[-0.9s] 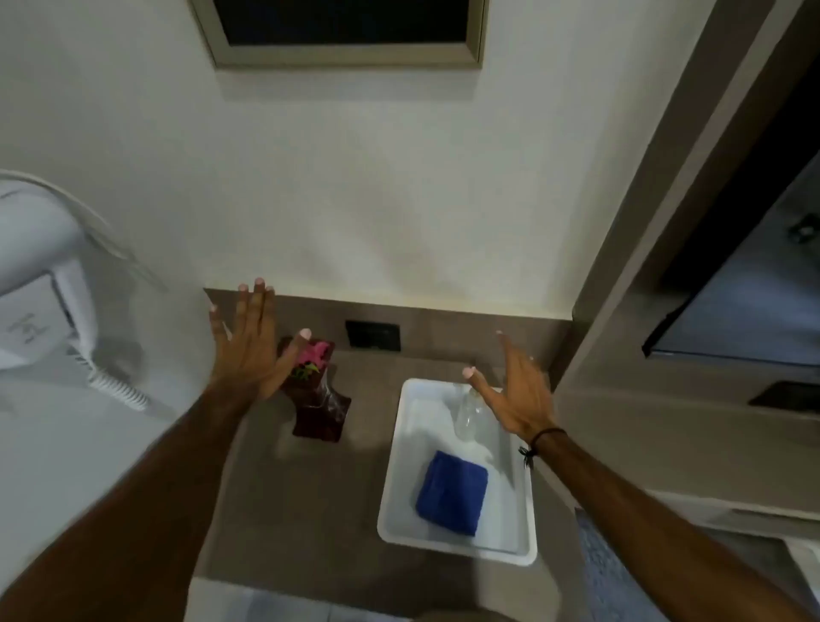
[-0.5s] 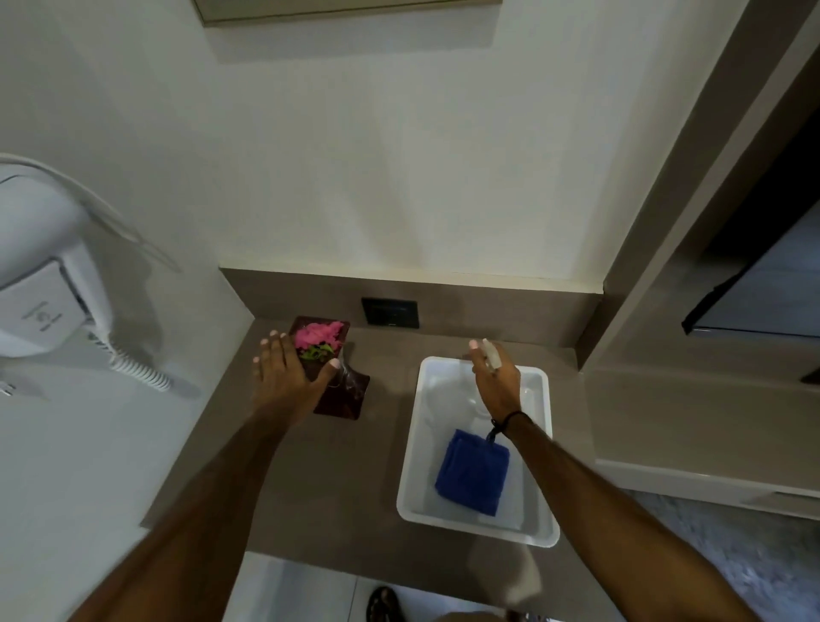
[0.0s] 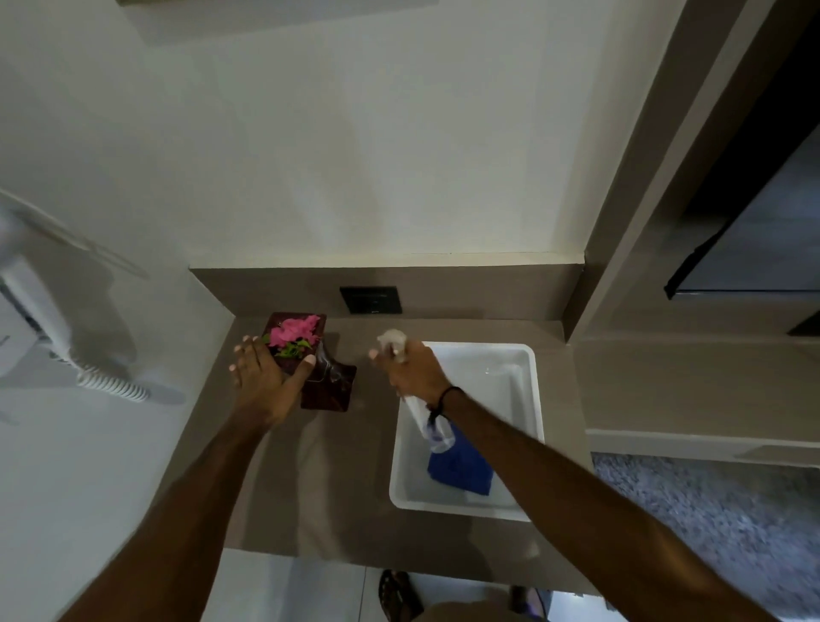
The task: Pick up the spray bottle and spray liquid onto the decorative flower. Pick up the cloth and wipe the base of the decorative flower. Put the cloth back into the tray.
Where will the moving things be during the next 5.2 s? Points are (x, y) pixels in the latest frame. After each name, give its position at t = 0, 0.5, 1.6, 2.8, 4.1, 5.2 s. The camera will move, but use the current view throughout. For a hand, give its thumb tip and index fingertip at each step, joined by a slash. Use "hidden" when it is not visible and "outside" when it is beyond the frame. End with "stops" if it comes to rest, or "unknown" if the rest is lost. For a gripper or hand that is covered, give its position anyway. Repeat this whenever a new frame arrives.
clear spray bottle: (418, 400) (461, 354) (496, 362) stops
blue cloth: (460, 467) (460, 467) (454, 460) (332, 351) (340, 370) (385, 368)
left hand: (309, 360)/(254, 340) (310, 361)/(255, 340) (313, 358)/(256, 342) (308, 355)/(254, 340) (312, 356)/(252, 341) (365, 355)/(357, 343)
right hand: (370, 351)/(383, 368) (436, 317)/(436, 324) (454, 465)/(469, 444) (330, 359)/(331, 363) (353, 386)/(353, 386) (404, 358)/(394, 358)

